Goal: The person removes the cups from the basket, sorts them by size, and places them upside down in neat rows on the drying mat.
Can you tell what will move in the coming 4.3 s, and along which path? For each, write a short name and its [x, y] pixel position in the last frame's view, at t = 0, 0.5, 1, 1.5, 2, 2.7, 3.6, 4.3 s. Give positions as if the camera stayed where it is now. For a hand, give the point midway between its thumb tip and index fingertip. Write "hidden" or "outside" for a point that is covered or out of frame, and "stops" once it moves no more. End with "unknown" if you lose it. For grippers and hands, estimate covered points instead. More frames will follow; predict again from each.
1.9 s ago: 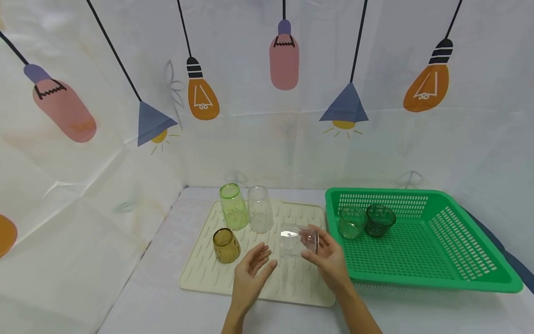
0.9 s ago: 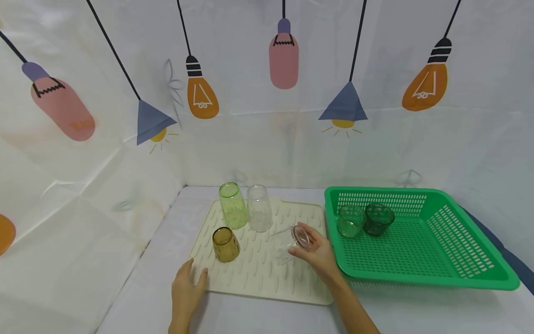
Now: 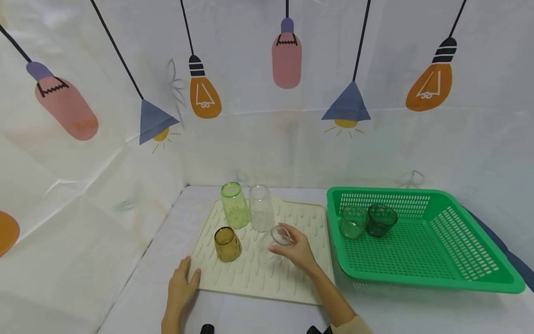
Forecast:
short clear glass: [276, 242] [266, 243] [259, 246] [253, 248] stops
right hand: [275, 238] [264, 239] [256, 241] [251, 244] [248, 244] [253, 248] [306, 230] [367, 217]

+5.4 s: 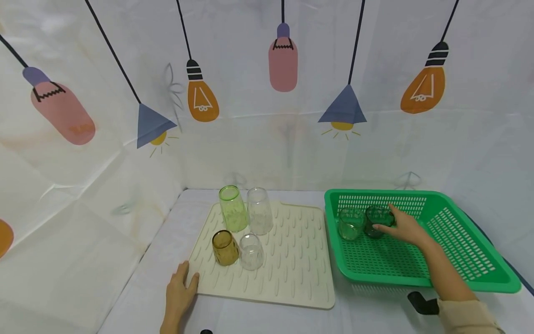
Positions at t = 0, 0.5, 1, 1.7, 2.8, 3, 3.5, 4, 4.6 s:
short smoky gray glass: [378, 222] [377, 221] [381, 222] [383, 218] [357, 231] [348, 232] [323, 239] [310, 244] [297, 247]
right hand: [387, 218] [383, 221] [385, 223] [389, 217] [363, 227] [353, 230] [328, 236] [313, 242] [300, 245]

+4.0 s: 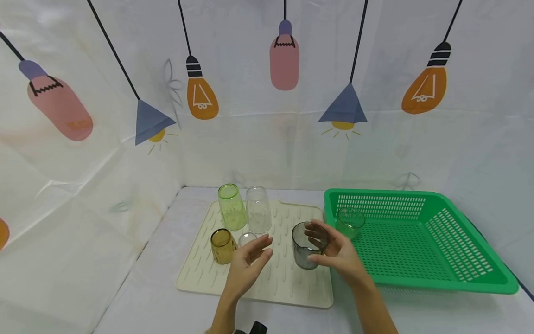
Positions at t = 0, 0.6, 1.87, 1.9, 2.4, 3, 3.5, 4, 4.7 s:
short smoky gray glass: [310, 245] [296, 248] [291, 251] [291, 251] [289, 255] [285, 247] [289, 244] [293, 242] [299, 241]
left hand: [271, 247] [286, 246] [293, 250] [293, 251] [292, 254] [279, 246] [279, 245] [281, 244] [271, 258]
right hand: [312, 243] [299, 245] [290, 253] [289, 253] [288, 257] [299, 251] [300, 245] [296, 243] [304, 243]

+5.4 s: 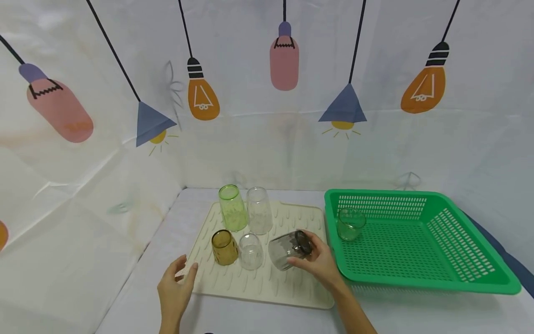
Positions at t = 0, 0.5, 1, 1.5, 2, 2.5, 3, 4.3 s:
short smoky gray glass: [290, 250] [290, 249] [286, 252] [278, 252] stops
left hand: [188, 263] [183, 274] [188, 269] [189, 269] unknown
right hand: [295, 247] [294, 246] [286, 249] [276, 251] [273, 252] [279, 250] [298, 239] [346, 228]

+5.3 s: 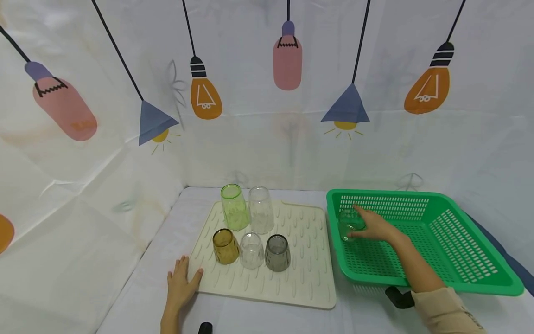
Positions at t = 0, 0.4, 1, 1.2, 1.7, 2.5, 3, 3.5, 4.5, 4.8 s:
short pale green glass: [352, 225] [352, 233] [354, 244] [357, 246] [360, 243] [361, 237] [350, 238] [338, 240] [311, 246] [306, 247]
right hand: [354, 224] [351, 235] [355, 245] [356, 248] [359, 244] [363, 234] [352, 235] [338, 238] [310, 245] [305, 247]

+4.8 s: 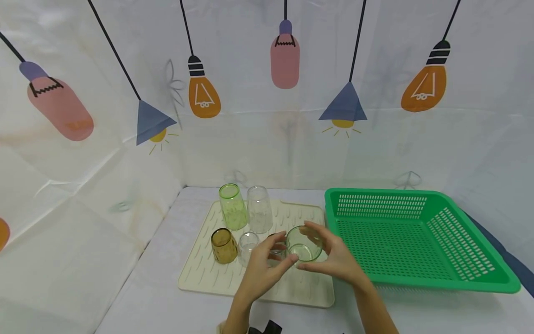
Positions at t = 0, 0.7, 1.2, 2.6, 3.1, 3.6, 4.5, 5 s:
short pale green glass: [304, 246] [296, 249] [294, 248] [299, 246] [308, 241] [306, 241] [307, 238] [319, 237]
left hand: [293, 247] [297, 247] [296, 247] [290, 249] [258, 253] [200, 260] [186, 275] [187, 275]
right hand: [303, 246] [293, 250] [291, 250] [307, 243] [317, 238] [315, 237] [317, 233] [326, 232]

